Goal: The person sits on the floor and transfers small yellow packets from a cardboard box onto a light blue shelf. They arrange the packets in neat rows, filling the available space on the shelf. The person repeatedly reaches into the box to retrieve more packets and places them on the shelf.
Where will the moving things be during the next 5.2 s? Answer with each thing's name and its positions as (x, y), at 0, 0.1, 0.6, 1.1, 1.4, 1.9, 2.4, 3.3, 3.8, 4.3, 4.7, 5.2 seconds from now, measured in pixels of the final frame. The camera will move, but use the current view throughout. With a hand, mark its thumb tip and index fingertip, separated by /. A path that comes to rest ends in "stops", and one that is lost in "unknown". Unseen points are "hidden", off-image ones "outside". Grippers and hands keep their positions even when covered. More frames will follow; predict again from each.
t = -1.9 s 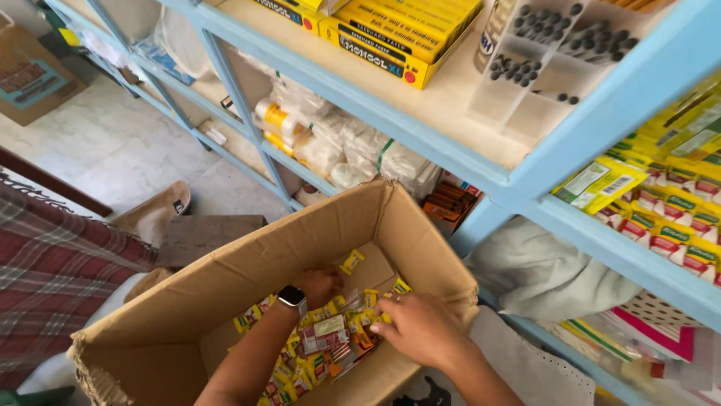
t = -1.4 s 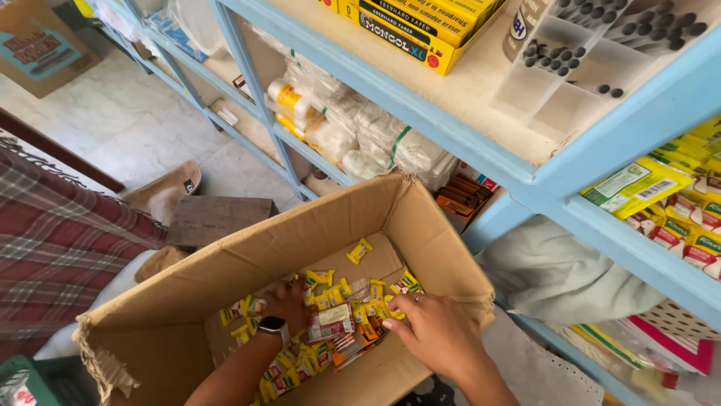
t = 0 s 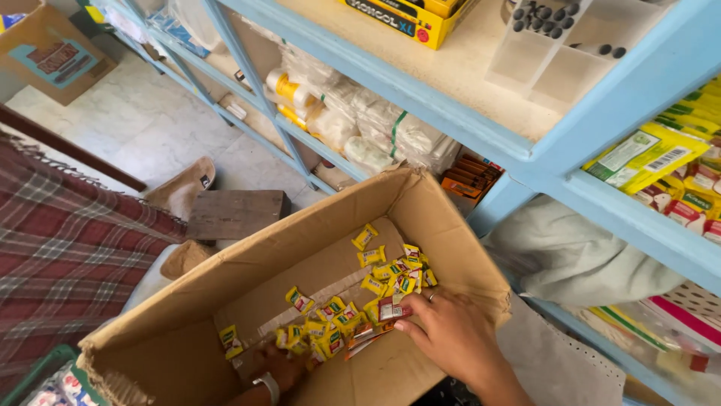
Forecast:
open cardboard box: (299, 299) (296, 291) (303, 287) (305, 299) (309, 307) (311, 309) (307, 325) hidden hidden hidden hidden hidden
pile of small yellow packets: (355, 304) (359, 298) (395, 266) (388, 277) (388, 277) (388, 277) (387, 271) (478, 340) hidden hidden hidden hidden
small yellow packet: hidden hidden hidden hidden hidden hidden hidden (568, 268) outside hidden hidden hidden
left hand: (310, 350)/(289, 346) (323, 339)/(292, 326) (391, 269)/(398, 266) (282, 299)/(280, 280) (255, 321)/(251, 315) (287, 378)/(283, 368) (384, 300)/(384, 283) (549, 288)/(547, 249) outside outside outside outside
right hand: (398, 324)/(406, 307) (397, 323)/(406, 303) (403, 322)/(410, 299) (398, 321)/(407, 300) (397, 330)/(406, 304) (396, 331)/(404, 306) (400, 329)/(408, 308) (551, 292)/(574, 295) outside outside outside outside

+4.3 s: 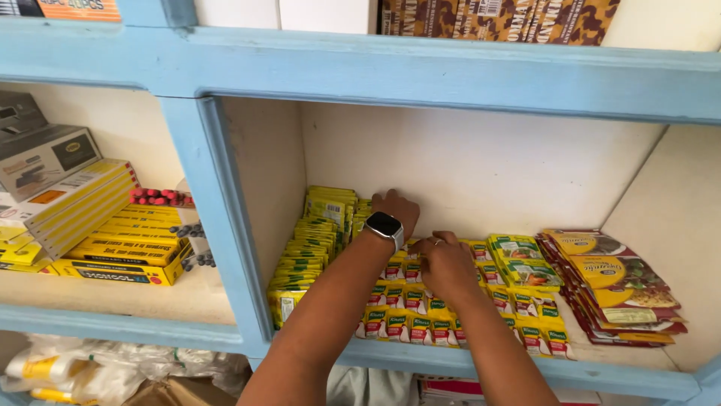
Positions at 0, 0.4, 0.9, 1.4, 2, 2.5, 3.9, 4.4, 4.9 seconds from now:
small yellow packet: hidden hidden hidden (398, 244) (406, 248) (428, 247) hidden hidden hidden
left hand: (407, 219)/(406, 217) (410, 219)/(405, 222) (413, 233)/(411, 228) (381, 232)/(377, 231) (395, 220)/(391, 219) (413, 238)/(409, 233) (369, 261)/(365, 262) (366, 264)/(368, 262) (303, 390)/(313, 377)
right hand: (424, 260)/(414, 249) (414, 268)/(412, 258) (414, 269)/(411, 254) (419, 270)/(410, 259) (428, 260)/(418, 251) (442, 249)/(437, 242) (430, 257)/(428, 251) (430, 259)/(429, 252) (444, 252)/(440, 247)

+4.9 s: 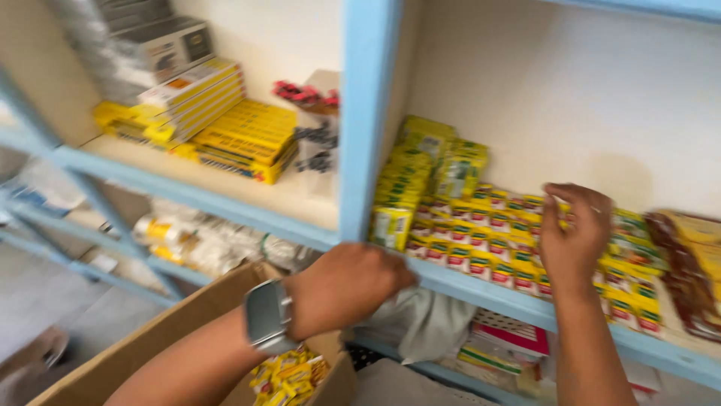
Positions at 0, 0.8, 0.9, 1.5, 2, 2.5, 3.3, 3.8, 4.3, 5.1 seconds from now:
open cardboard box: (203, 344) outside outside outside (269, 287) (269, 287) (269, 287) (269, 287) (269, 287) (191, 396)
pile of small yellow packets: (287, 378) (285, 383) (288, 373) (284, 371) (256, 343) stops
small yellow packet: hidden hidden hidden hidden (295, 322) (493, 224) (471, 205) (471, 203) hidden hidden
left hand: (395, 295)/(403, 287) (275, 393)/(276, 381) (287, 389)/(283, 375) outside/(287, 387) (282, 333)/(283, 324) (446, 296)/(466, 274) (499, 255)/(463, 216) (501, 253)/(467, 213) (469, 290)/(471, 258) (276, 357)/(277, 350)
right hand: (551, 202)/(549, 196) (302, 373)/(299, 359) (307, 377)/(306, 361) (302, 377)/(299, 360) (323, 334)/(324, 325) (500, 242)/(521, 234) (476, 204)/(483, 202) (478, 199)/(484, 201) (489, 203)/(495, 203) (300, 383)/(300, 376)

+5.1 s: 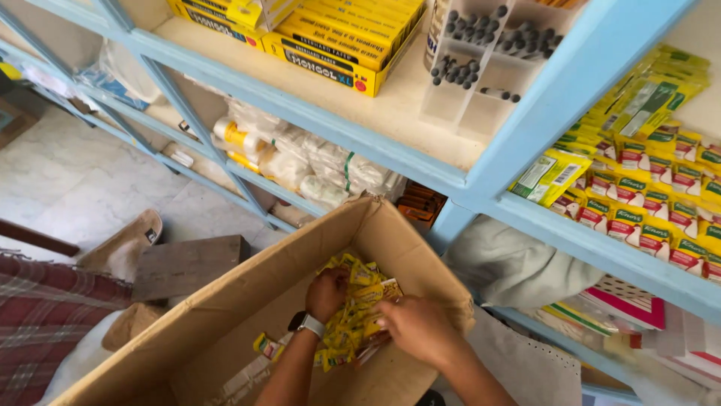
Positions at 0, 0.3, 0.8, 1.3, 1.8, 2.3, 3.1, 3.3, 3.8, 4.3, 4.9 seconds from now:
open cardboard box: (276, 321) (281, 319) (288, 319) (348, 253) (348, 253) (348, 253) (348, 253) (348, 253) (348, 253) (348, 253) (253, 334)
small yellow packet: hidden hidden hidden (413, 266) (630, 245) (627, 166) (600, 169) (602, 173) hidden hidden hidden
left hand: (345, 279)/(347, 272) (347, 281)/(352, 268) (366, 294)/(366, 274) (393, 292)/(409, 281) (587, 312)/(633, 297) (633, 280)/(648, 227) (633, 278)/(645, 220) (636, 279)/(646, 221) (540, 288)/(550, 262) (380, 279)/(391, 261) (358, 278)/(353, 277)
right hand: (380, 322)/(379, 313) (384, 319)/(382, 312) (385, 314)/(385, 308) (433, 281)/(433, 267) (626, 265)/(654, 254) (640, 169)/(658, 152) (613, 169)/(615, 163) (623, 167)/(628, 158) (562, 304)/(578, 303) (362, 302)/(360, 293) (384, 322)/(383, 308)

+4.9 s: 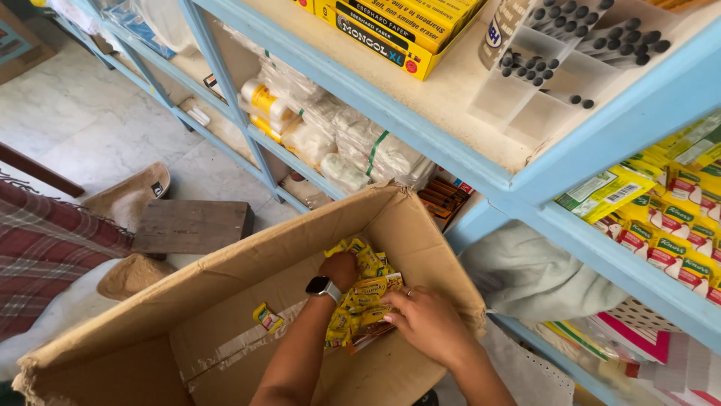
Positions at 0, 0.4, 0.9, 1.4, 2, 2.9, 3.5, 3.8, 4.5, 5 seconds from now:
open cardboard box: (261, 310) (260, 314) (382, 277) (382, 277) (382, 277) (382, 277) (382, 277) (382, 277) (274, 312) (278, 315)
small yellow packet: hidden hidden (389, 273) (494, 285) outside (690, 216) (709, 227) hidden hidden hidden
left hand: (359, 267)/(353, 265) (364, 276)/(357, 266) (378, 275)/(390, 266) (477, 294)/(484, 280) (717, 338)/outside (684, 325)/(681, 246) (681, 339)/(703, 269) (495, 281)/(506, 262) (359, 268)/(366, 263) (368, 296)/(377, 291)
right hand: (387, 316)/(387, 302) (389, 315)/(389, 305) (419, 279)/(422, 271) (494, 304)/(516, 302) outside (688, 232)/(698, 224) outside (534, 313)/(546, 323) (401, 333)/(405, 315) (405, 333)/(406, 315)

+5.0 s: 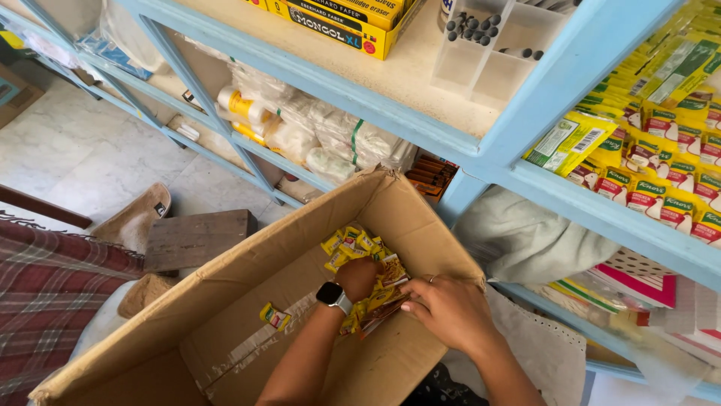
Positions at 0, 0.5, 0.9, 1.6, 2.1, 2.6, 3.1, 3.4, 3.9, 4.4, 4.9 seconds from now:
open cardboard box: (276, 304) (283, 306) (330, 217) (330, 217) (330, 217) (330, 217) (330, 217) (330, 217) (330, 217) (277, 283) (282, 284)
small yellow packet: hidden hidden (405, 269) outside outside (682, 127) (684, 130) hidden hidden hidden hidden
left hand: (371, 280)/(380, 275) (371, 282)/(373, 279) (391, 261)/(394, 258) (657, 283)/(695, 265) (685, 188)/(668, 128) (676, 186)/(660, 124) (679, 188)/(675, 118) (714, 196)/outside (407, 252)/(414, 239) (342, 291)/(343, 284) (362, 298)/(364, 289)
right hand: (404, 307)/(404, 290) (405, 294)/(406, 287) (426, 278)/(425, 263) outside outside (686, 141)/(692, 138) (688, 137)/(695, 134) outside (419, 253)/(415, 245) (387, 279)/(380, 264) (392, 282)/(390, 266)

